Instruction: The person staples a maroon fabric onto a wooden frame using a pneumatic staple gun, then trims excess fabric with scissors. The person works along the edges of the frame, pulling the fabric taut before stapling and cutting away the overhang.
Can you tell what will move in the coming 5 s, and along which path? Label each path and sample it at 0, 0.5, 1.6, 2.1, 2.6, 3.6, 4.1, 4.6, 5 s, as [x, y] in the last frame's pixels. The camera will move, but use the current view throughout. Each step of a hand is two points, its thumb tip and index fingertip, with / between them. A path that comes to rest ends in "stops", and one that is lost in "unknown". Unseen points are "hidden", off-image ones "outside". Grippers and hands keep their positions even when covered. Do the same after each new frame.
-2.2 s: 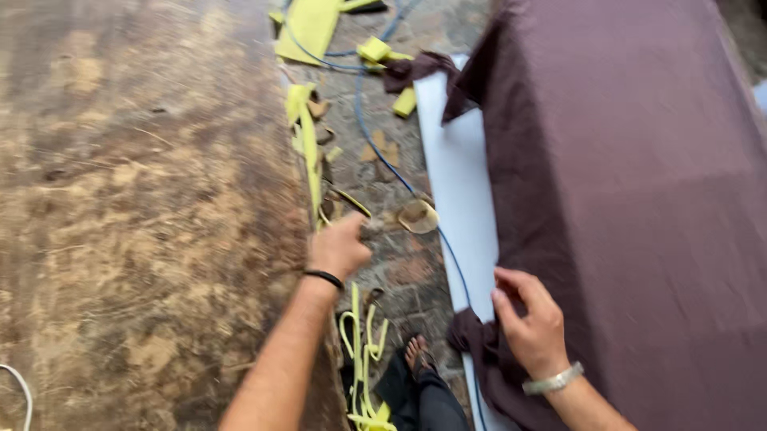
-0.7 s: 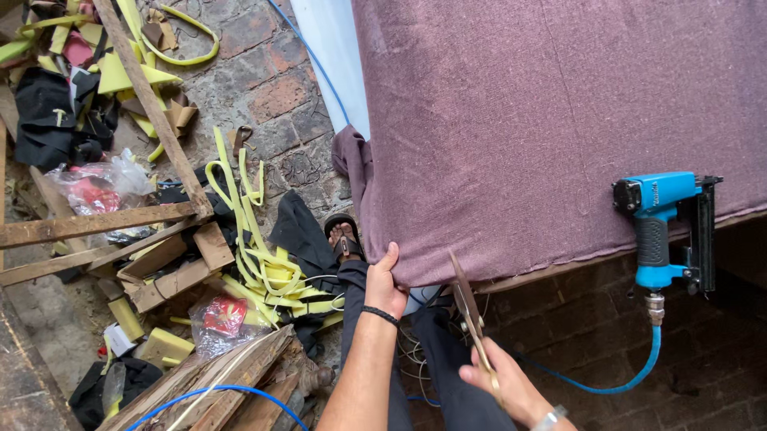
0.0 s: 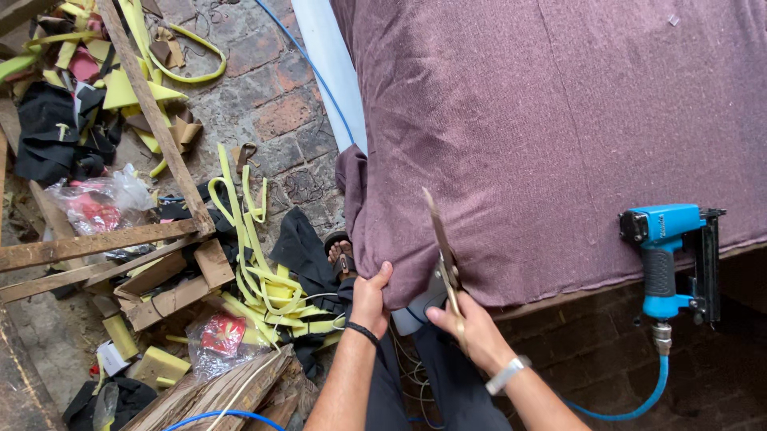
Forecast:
brass-handled scissors: [446, 266] [461, 312] [438, 185] [431, 137] [432, 103] outside outside outside outside
large maroon fabric sheet: [551, 150] [536, 137] [539, 105] [533, 74] [525, 1] outside outside outside outside
maroon fabric offcut strip: hidden hidden [358, 223] [343, 207] [340, 104] outside outside outside outside
left hand: [389, 260]/[388, 248] [357, 234]/[358, 225] [352, 247]/[353, 243] [300, 228]/[308, 226] [335, 123]/[308, 99] [345, 17]/[343, 19] [360, 13]/[361, 20] outside outside
right hand: [432, 307]/[441, 313] [453, 362]/[470, 368] [419, 217]/[435, 232] [418, 161]/[425, 184] [424, 131]/[436, 155] [360, 1]/[372, 30] outside outside outside

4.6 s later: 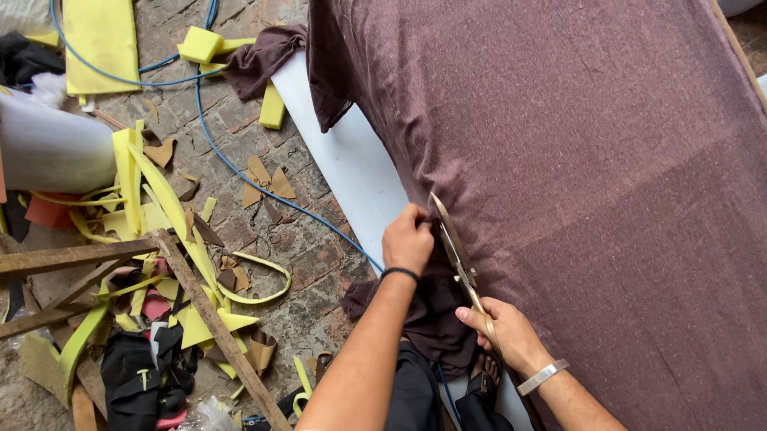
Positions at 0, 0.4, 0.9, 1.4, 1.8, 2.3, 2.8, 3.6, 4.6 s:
brass-handled scissors: [463, 273] [431, 189] [401, 99] [385, 71] [384, 69] [387, 41] [380, 28] [376, 34] [594, 387]
large maroon fabric sheet: [575, 198] [560, 159] [535, 108] [526, 66] [517, 56] [526, 57] [541, 73] [604, 144] [604, 144]
maroon fabric offcut strip: [419, 305] [427, 299] [412, 268] [394, 248] [390, 232] [397, 180] [390, 178] [306, 188] [245, 121]
left hand: [428, 222]/[424, 217] [421, 224]/[421, 219] [419, 228]/[418, 223] [387, 144]/[362, 119] [377, 110]/[379, 108] [395, 160]/[399, 159] [388, 205]/[391, 203] [201, 144]/[200, 132] [422, 228]/[405, 236]
right hand: [460, 309]/[471, 325] [430, 238]/[442, 253] [413, 162]/[427, 184] [401, 152]/[414, 174] [396, 157]/[408, 174] [407, 129]/[419, 150] [395, 126]/[412, 143] [390, 126]/[421, 156] [496, 317]/[520, 335]

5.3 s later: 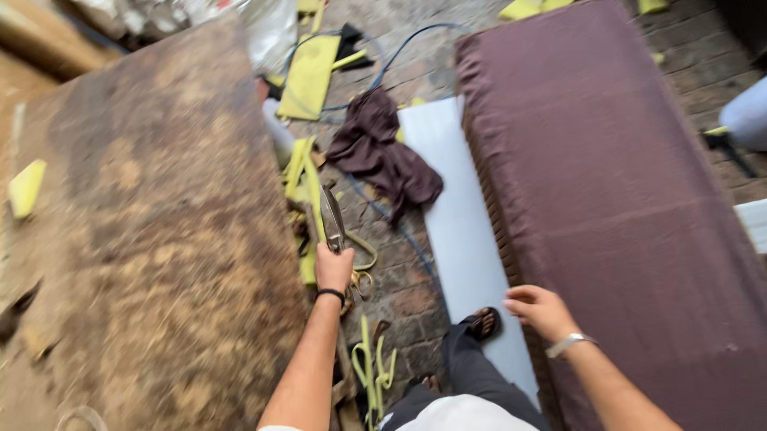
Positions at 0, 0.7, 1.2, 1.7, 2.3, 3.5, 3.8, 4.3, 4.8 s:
brass-handled scissors: [334, 239] [238, 290] [231, 323] stops
blue pneumatic staple gun: hidden outside outside outside outside [690, 430] [602, 429] outside outside
large maroon fabric sheet: [605, 210] [605, 210] [605, 210] [669, 346] [639, 353] [642, 345] [646, 344] [635, 333] [629, 324]
blue air hose: [401, 233] [401, 233] [401, 233] [401, 233] [401, 233] outside outside outside outside
left hand: [349, 249]/[338, 249] [264, 304]/[253, 293] [533, 412]/[524, 407] outside outside [558, 428]/outside [563, 424]/outside [558, 425]/[548, 423] [509, 414]/[510, 406]
right hand: [507, 304]/[506, 298] [539, 363]/[541, 356] outside/[664, 421] outside outside outside outside outside outside

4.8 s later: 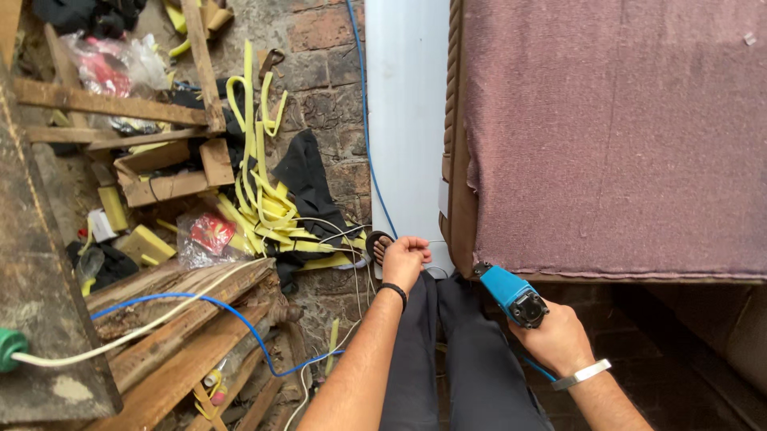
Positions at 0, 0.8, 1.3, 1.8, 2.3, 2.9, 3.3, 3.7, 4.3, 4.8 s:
blue pneumatic staple gun: [512, 295] [591, 276] [604, 263] [598, 272] [524, 289] [511, 279] [550, 278] [551, 216] outside outside
large maroon fabric sheet: [617, 144] [617, 144] [617, 144] [617, 144] [621, 135] [608, 26] stops
blue air hose: [539, 370] [494, 403] [479, 376] [491, 388] [369, 124] [369, 124] [543, 378] [356, 36] [356, 36] outside
left hand: [421, 252]/[425, 244] [529, 303]/[522, 242] [523, 274]/[533, 258] [501, 263]/[514, 292] [473, 249]/[450, 228] [427, 239]/[426, 233] [432, 234]/[432, 229] [449, 160]/[449, 154] outside outside
right hand: [511, 321]/[518, 313] [566, 294]/[540, 274] [590, 286]/[563, 264] [564, 309]/[535, 282] [498, 328]/[503, 334] [494, 315]/[502, 311] [521, 307]/[532, 315] [516, 241]/[522, 252] outside outside

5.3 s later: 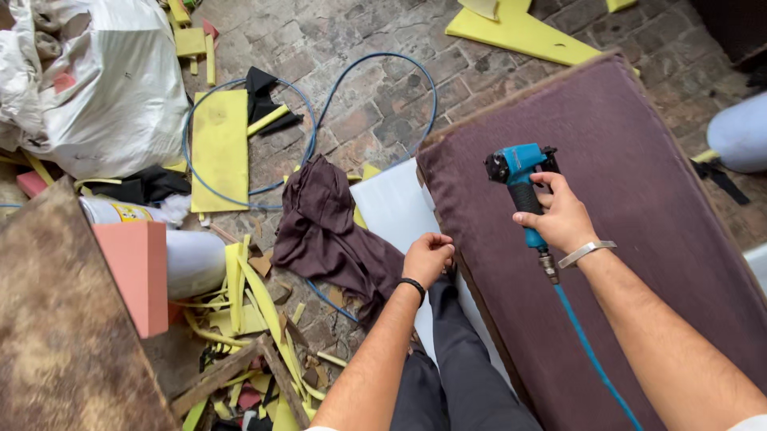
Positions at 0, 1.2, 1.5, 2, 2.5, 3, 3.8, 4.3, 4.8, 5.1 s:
blue pneumatic staple gun: [524, 180] [460, 82] [460, 82] [460, 82] [476, 104] [454, 123] [475, 138] [478, 144] [466, 141] [471, 165]
large maroon fabric sheet: [593, 251] [540, 175] [541, 173] [552, 180] [558, 184] [551, 177] [552, 183] [556, 194] [555, 200] [560, 208]
blue air hose: [593, 359] [342, 260] [342, 260] [342, 260] [556, 226] [547, 253] [613, 250] [614, 248] [619, 262] [636, 285]
left hand: [451, 245]/[448, 241] [407, 171]/[403, 172] [449, 168]/[442, 166] [433, 166]/[426, 175] [435, 167]/[424, 179] [441, 165]/[432, 177] [493, 246]/[472, 243] [476, 235]/[472, 240] [469, 215]/[469, 228] [468, 215]/[468, 226]
right hand: [516, 219]/[535, 179] [423, 159]/[430, 159] [419, 159]/[428, 159] [446, 140]/[450, 129] [485, 155]/[503, 128] [471, 171]/[479, 174] [497, 189]/[508, 186] [502, 186]/[507, 176] [488, 176]/[494, 167] [495, 199]/[503, 192]

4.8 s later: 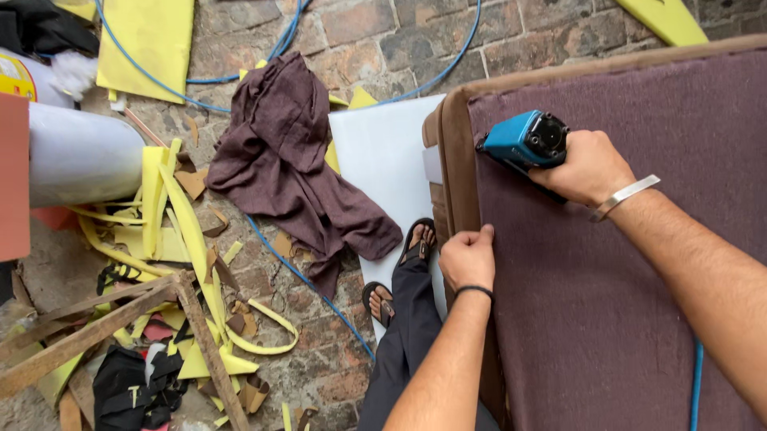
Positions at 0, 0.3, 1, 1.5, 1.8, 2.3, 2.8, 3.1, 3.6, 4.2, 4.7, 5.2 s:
blue pneumatic staple gun: [524, 144] [520, 191] [545, 223] [537, 250] [524, 260] [505, 229] [506, 309] [512, 334] [556, 351] [578, 352] [542, 340] [533, 411]
large maroon fabric sheet: [623, 245] [626, 259] [603, 256] [611, 268] [609, 278] [619, 278] [626, 291] [626, 300] [635, 301] [640, 332] [644, 354] [653, 368]
blue air hose: [698, 385] [710, 426] outside outside outside outside outside outside outside outside outside outside
left hand: [488, 228]/[483, 243] [487, 226]/[482, 239] [517, 372]/[480, 336] [506, 313]/[481, 323] [487, 287]/[471, 288] [471, 288]/[470, 300] [470, 285]/[467, 296] [485, 359]/[464, 338] outside/[479, 411] [511, 365]/[504, 373] [500, 385]/[496, 388] [497, 379]/[494, 380]
right hand: [533, 179]/[546, 165] [533, 216]/[547, 206] [543, 245]/[560, 234] [535, 262]/[550, 257] [528, 255]/[544, 246] [514, 217]/[527, 211] [519, 296]/[537, 290] [517, 318]/[534, 308] [552, 337]/[570, 328] [567, 330]/[585, 319] [542, 298]/[558, 287] [548, 373]/[564, 361]

